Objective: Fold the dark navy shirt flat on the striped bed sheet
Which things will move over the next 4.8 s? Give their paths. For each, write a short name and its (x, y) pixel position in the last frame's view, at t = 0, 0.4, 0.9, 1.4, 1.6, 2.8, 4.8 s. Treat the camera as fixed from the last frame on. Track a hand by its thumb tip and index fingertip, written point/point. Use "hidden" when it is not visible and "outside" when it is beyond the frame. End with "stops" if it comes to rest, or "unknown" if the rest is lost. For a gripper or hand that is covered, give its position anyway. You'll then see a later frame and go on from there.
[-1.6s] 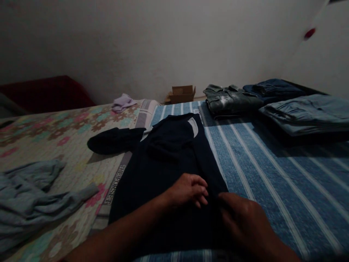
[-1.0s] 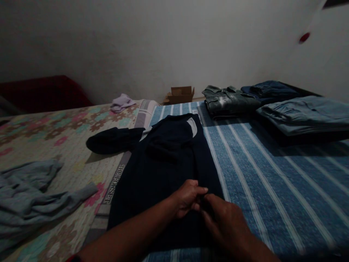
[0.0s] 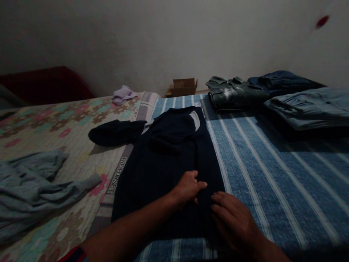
dark navy long-sleeved shirt: (169, 166) (167, 164) (167, 161) (169, 161) (170, 161) (165, 164) (169, 154)
left hand: (208, 185)/(206, 181) (201, 159)/(198, 157) (202, 141)/(196, 135) (200, 141)/(198, 137) (200, 140)/(198, 140) (196, 147)/(193, 138) (212, 161)/(202, 147)
right hand: (219, 214)/(210, 210) (213, 211)/(204, 208) (211, 210)/(204, 207) (208, 210)/(201, 204) (211, 205)/(200, 200) (199, 194)/(194, 190) (192, 112)/(194, 110)

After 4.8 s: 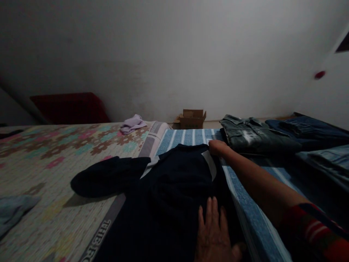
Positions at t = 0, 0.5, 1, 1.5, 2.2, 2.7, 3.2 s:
dark navy long-sleeved shirt: (176, 207) (174, 211) (175, 213) (172, 219) (174, 236) (172, 245) (175, 239)
left hand: (246, 247)/(224, 208) (251, 250)/(225, 209) (253, 251)/(226, 209) (252, 249)/(226, 209) outside/(222, 231) outside/(216, 261) outside
right hand: (209, 151)/(211, 148) (212, 152)/(212, 151) (213, 160)/(213, 160) (211, 168)/(210, 168) (226, 245)/(217, 227) outside outside

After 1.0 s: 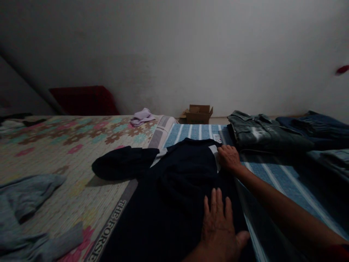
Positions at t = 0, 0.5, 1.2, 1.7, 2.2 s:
dark navy long-sleeved shirt: (181, 200) (178, 205) (181, 218) (179, 225) (181, 220)
left hand: (254, 236)/(229, 199) (253, 234)/(230, 199) (230, 254)/(225, 218) outside/(218, 242) outside/(217, 251)
right hand: (219, 154)/(219, 154) (217, 161)/(216, 161) (228, 229)/(220, 214) outside/(218, 255) outside

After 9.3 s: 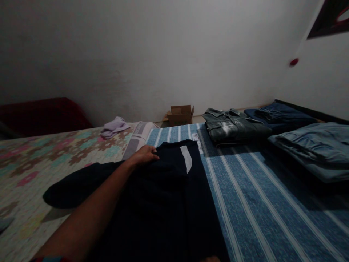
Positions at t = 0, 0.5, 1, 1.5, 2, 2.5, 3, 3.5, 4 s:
dark navy long-sleeved shirt: (158, 204) (161, 203) (162, 209) (157, 235) (156, 251) (153, 253) (155, 250) (160, 244) (163, 243)
left hand: (159, 159)/(157, 158) (183, 163)/(183, 159) (205, 166)/(201, 159) (216, 188)/(210, 174) (193, 228)/(189, 226) (201, 237)/(196, 238) (196, 229)/(189, 233) outside outside

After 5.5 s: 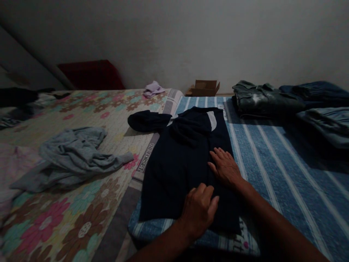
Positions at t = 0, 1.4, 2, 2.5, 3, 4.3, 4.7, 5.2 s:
left hand: (215, 198)/(216, 194) (210, 199)/(212, 188) (218, 195)/(210, 177) (214, 188)/(207, 187) (211, 191)/(210, 176) (208, 195)/(205, 171) (209, 196)/(203, 175) (209, 196)/(203, 176)
right hand: (209, 163)/(210, 153) (215, 155)/(208, 152) (214, 147)/(210, 147) (215, 145)/(210, 145) (211, 145)/(207, 145) (207, 149)/(207, 142) (210, 153)/(207, 147) (227, 179)/(220, 173)

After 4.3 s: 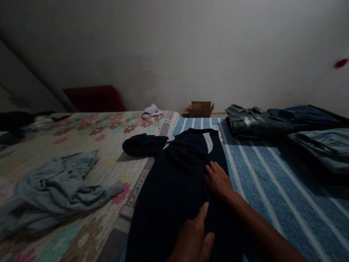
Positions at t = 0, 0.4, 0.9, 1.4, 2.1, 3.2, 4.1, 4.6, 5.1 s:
left hand: (210, 238)/(206, 203) (212, 239)/(204, 208) (212, 239)/(203, 209) (214, 233)/(207, 212) (220, 230)/(214, 215) (223, 224)/(218, 208) (221, 228)/(215, 209) (218, 227)/(214, 203) (216, 224)/(213, 204)
right hand: (206, 175)/(206, 166) (210, 180)/(206, 172) (230, 215)/(222, 207) outside/(230, 247) outside/(228, 249) outside outside outside outside

